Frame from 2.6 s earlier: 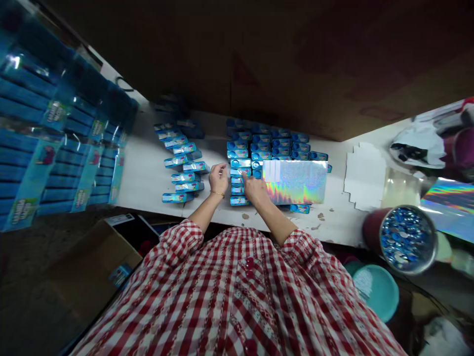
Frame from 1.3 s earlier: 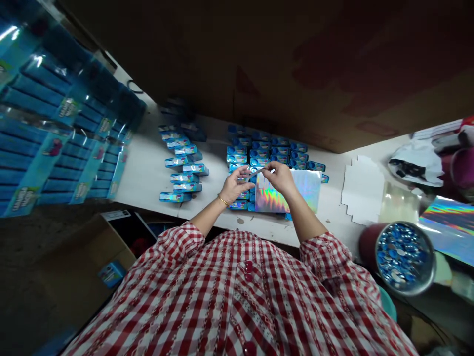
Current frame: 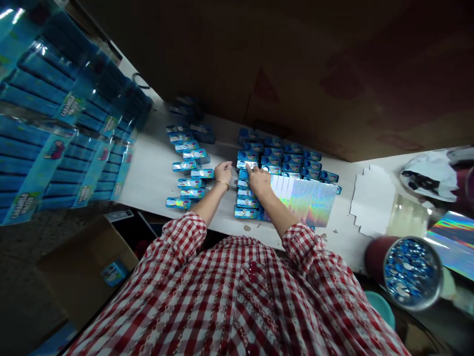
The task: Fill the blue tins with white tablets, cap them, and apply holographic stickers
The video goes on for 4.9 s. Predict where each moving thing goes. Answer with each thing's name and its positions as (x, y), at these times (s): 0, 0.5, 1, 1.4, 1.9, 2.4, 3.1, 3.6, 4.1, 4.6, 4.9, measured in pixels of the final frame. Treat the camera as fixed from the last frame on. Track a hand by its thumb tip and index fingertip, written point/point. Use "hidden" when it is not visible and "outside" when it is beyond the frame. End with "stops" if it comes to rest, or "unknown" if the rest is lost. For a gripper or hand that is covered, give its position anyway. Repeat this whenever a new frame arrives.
holographic sticker strip: hidden hidden (301, 188) (265, 173) (244, 160) (243, 155) (248, 156) stops
holographic sticker strip: hidden hidden hidden hidden hidden hidden hidden hidden hidden (314, 203) (308, 192)
left hand: (230, 165)/(233, 162) (282, 182)/(282, 183) (278, 178)/(278, 178) (260, 176)/(256, 168) (237, 160)/(235, 155) (238, 153)/(236, 149) (245, 187)/(242, 175) (242, 182)/(241, 172) (293, 187)/(291, 185) (288, 184)/(287, 184) (288, 176)/(289, 172)
right hand: (251, 173)/(245, 165) (299, 184)/(295, 179) (313, 187)/(308, 190) (274, 169)/(273, 172) (252, 157)/(252, 159) (253, 154)/(254, 154) (248, 188)/(247, 175) (273, 193)/(270, 180) (309, 189)/(305, 182) (321, 203)/(316, 203) (319, 189)/(315, 193)

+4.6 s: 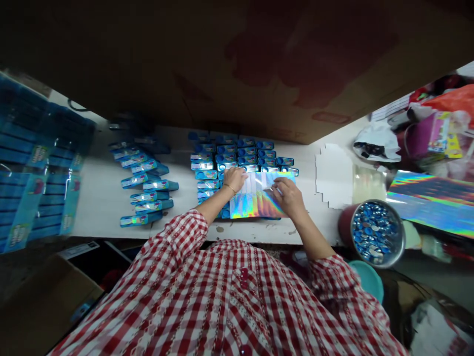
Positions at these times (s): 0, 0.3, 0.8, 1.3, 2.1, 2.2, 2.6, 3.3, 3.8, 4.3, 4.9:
holographic sticker sheet: (262, 195) (258, 192) (258, 192) (258, 192) (258, 192) (258, 192) (259, 192) (258, 190) (253, 186) stops
holographic sticker strip: (269, 189) (254, 179) (204, 159) (201, 147) (206, 148) (206, 148) (206, 148) (206, 148) (206, 148) hidden hidden
holographic sticker strip: hidden hidden hidden hidden hidden hidden hidden (255, 177) (239, 157) (198, 143) (197, 137)
left hand: (247, 176)/(247, 177) (238, 168)/(241, 165) (196, 158)/(197, 156) (193, 147)/(192, 142) (225, 160)/(226, 156) (243, 175)/(242, 169) (248, 175)/(246, 178) (245, 175)/(243, 179) (220, 153)/(230, 155) (193, 142)/(190, 137) (191, 138)/(191, 131)
right hand: (273, 187)/(271, 189) (262, 174)/(261, 179) (211, 155)/(215, 157) (210, 145)/(209, 143) (255, 151)/(247, 145) (269, 159)/(263, 155) (260, 178)/(255, 174) (257, 181)/(252, 179) (245, 152)/(245, 156) (207, 138)/(206, 141) (207, 136)/(208, 138)

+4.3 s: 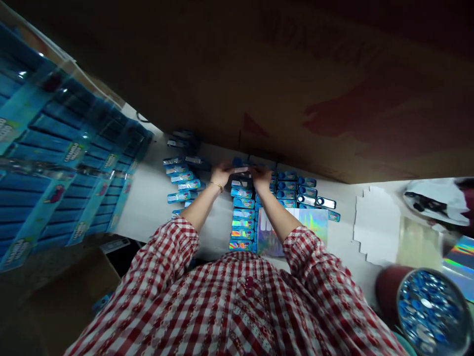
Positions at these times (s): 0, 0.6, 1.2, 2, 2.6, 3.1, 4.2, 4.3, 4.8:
holographic sticker sheet: (294, 228) (294, 228) (294, 228) (303, 248) (314, 254) (304, 251) (303, 244) stops
holographic sticker strip: hidden hidden hidden hidden hidden (307, 231) (249, 214) (241, 209) (240, 201)
left hand: (236, 168)/(233, 163) (232, 161)/(232, 154) (269, 198)/(270, 192) (303, 221)/(300, 220) (228, 224)/(226, 213) (292, 228)/(289, 225) (244, 217)/(243, 208) (235, 211)/(233, 203) (232, 200)/(230, 194)
right hand: (250, 167)/(248, 169) (249, 164)/(248, 164) (326, 198)/(321, 188) (312, 228)/(305, 223) (271, 234)/(266, 224) (307, 224)/(302, 218) unknown

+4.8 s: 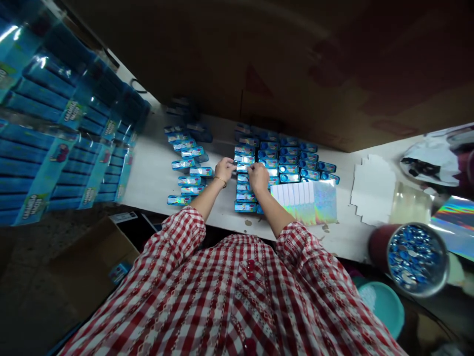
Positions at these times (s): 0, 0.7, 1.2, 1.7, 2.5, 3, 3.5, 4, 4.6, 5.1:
holographic sticker strip: hidden hidden hidden hidden hidden hidden hidden (313, 192) (327, 184) (278, 158)
row of blue tins: (246, 190) (249, 193) (234, 193) (231, 194) (229, 189) stops
row of blue tins: (246, 147) (246, 147) (246, 147) (246, 147) (240, 151) (217, 155) (213, 149) stops
left hand: (235, 167)/(234, 162) (250, 192)/(251, 177) (233, 191)/(236, 177) (247, 206)/(243, 185) (240, 169)/(243, 156) (231, 168)/(225, 149) (262, 177)/(259, 166) (299, 187)/(296, 188) (300, 174)/(301, 172) (273, 157)/(267, 153)
right hand: (251, 167)/(250, 168) (252, 191)/(252, 178) (232, 190)/(235, 177) (235, 186)/(243, 172) (241, 162)/(243, 146) (232, 148)/(232, 130) (299, 153)/(295, 144) (314, 187)/(309, 182) (339, 178)/(335, 181) (291, 155)/(289, 158)

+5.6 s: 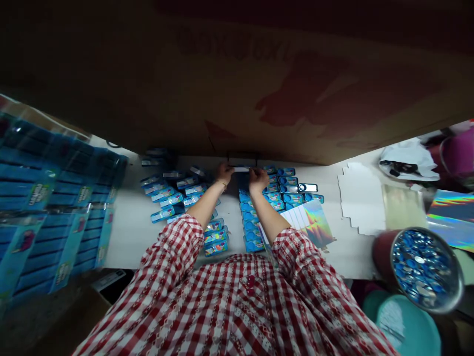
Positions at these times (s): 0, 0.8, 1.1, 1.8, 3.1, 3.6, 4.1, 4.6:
holographic sticker strip: hidden hidden hidden (305, 208) (246, 181) stops
left hand: (235, 169)/(233, 163) (233, 170)/(235, 165) (261, 183)/(262, 182) (297, 209)/(295, 212) (240, 181)/(238, 178) (237, 180)/(235, 176) (265, 187)/(265, 184) (293, 202)/(294, 203)
right hand: (253, 168)/(251, 170) (250, 171)/(246, 168) (297, 183)/(290, 175) (308, 210)/(301, 203) (256, 179)/(253, 180) (252, 177)/(251, 176) (292, 184)/(282, 175) (306, 202)/(299, 196)

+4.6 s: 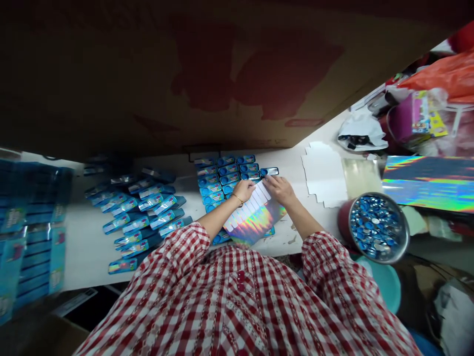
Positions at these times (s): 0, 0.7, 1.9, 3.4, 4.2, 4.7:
holographic sticker strip: (264, 188) (230, 184) (206, 181) stops
holographic sticker strip: hidden hidden hidden (226, 210) (206, 190) (207, 191)
left hand: (255, 188)/(257, 189) (225, 188)/(224, 183) (232, 185)/(231, 180) (216, 203)/(217, 197) (196, 190)/(195, 185) (193, 192)/(194, 187)
right hand: (267, 186)/(261, 181) (238, 179)/(239, 182) (246, 175)/(238, 169) (230, 204)/(233, 206) (215, 185)/(214, 187) (219, 190)/(213, 187)

